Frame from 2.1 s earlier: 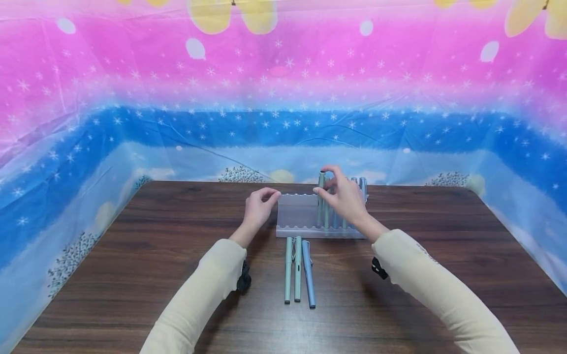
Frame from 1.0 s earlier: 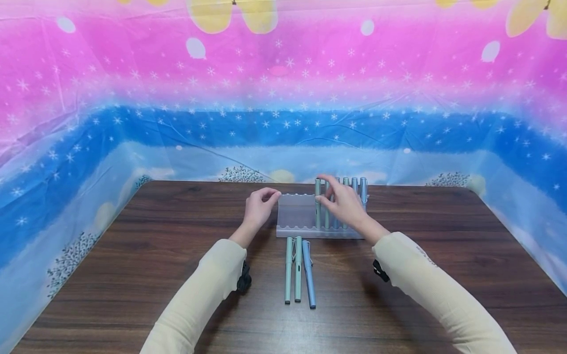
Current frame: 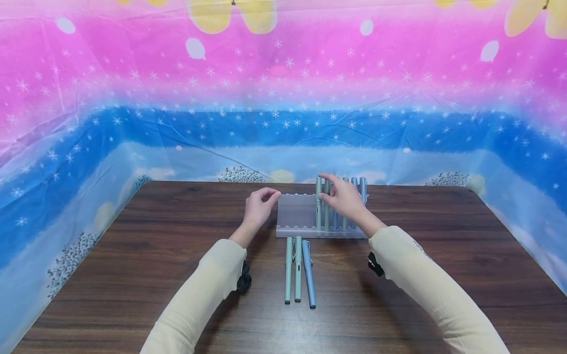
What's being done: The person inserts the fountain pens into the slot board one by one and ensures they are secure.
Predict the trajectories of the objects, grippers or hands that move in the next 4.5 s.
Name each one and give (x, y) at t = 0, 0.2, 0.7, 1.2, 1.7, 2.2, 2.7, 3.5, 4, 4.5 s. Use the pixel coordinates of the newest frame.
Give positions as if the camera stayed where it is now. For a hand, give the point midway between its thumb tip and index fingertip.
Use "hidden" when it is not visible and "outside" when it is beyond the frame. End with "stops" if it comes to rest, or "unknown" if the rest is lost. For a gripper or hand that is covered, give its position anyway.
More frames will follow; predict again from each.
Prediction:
blue fountain pen: (309, 273) (309, 273) (309, 273) (309, 273) (309, 273) (309, 273) (309, 273) (309, 274) (315, 276) (326, 276)
right hand: (312, 184) (312, 184) (313, 183) (314, 191) (313, 206) (309, 226) (305, 239) (300, 244) (300, 246) (302, 250)

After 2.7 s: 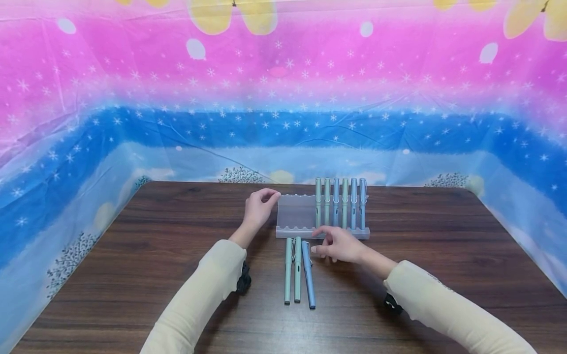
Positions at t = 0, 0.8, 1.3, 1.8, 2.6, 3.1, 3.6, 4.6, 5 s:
blue fountain pen: (308, 274) (308, 274) (315, 276) (325, 276) (331, 271) (332, 263) (328, 250) (321, 223) (319, 209)
right hand: (305, 240) (300, 244) (300, 247) (301, 250) (303, 246) (305, 234) (309, 219) (312, 193) (312, 183)

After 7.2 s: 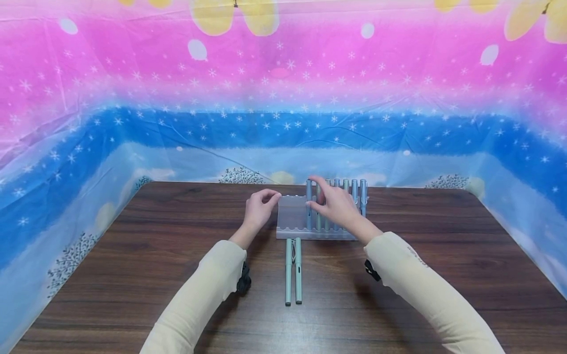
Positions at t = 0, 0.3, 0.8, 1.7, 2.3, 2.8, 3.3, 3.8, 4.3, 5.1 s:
right hand: (301, 189) (303, 188) (303, 187) (303, 186) (305, 185) (306, 200) (307, 223) (302, 235) (295, 240) (291, 242)

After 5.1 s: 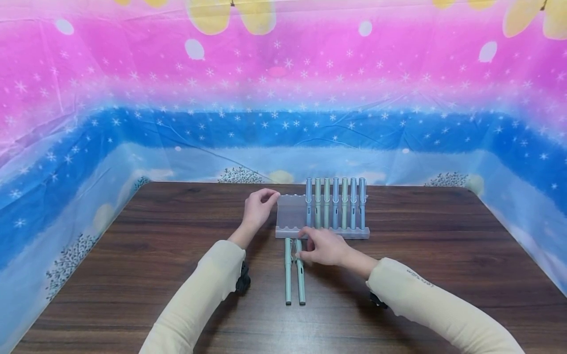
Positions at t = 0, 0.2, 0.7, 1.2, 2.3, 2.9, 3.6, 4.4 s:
green fountain pen: (300, 271) (301, 273) (308, 276) (307, 276) (311, 263) (310, 239) (307, 216) (306, 200)
right hand: (290, 242) (292, 243) (292, 245) (293, 246) (294, 231) (296, 209) (299, 189) (301, 177)

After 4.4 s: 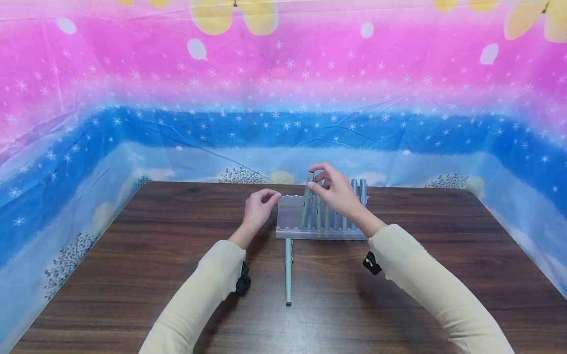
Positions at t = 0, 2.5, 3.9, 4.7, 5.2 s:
right hand: (302, 178) (295, 187) (296, 192) (295, 223) (288, 237)

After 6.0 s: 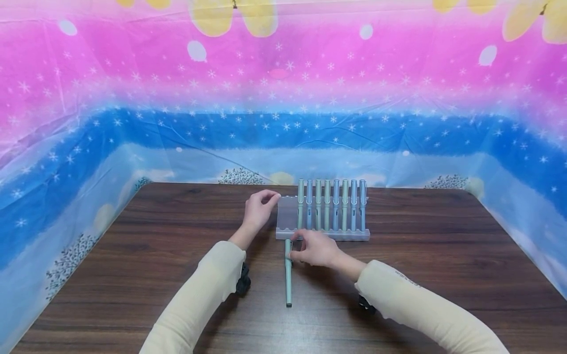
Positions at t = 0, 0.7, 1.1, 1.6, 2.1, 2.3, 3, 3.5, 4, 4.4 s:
green fountain pen: (289, 273) (299, 275) (303, 277) (309, 271) (314, 263) (311, 260) (305, 236) (303, 217) (300, 201) (297, 203)
right hand: (284, 244) (283, 247) (283, 250) (285, 253) (290, 251) (287, 244) (287, 209) (290, 192) (294, 178) (294, 179)

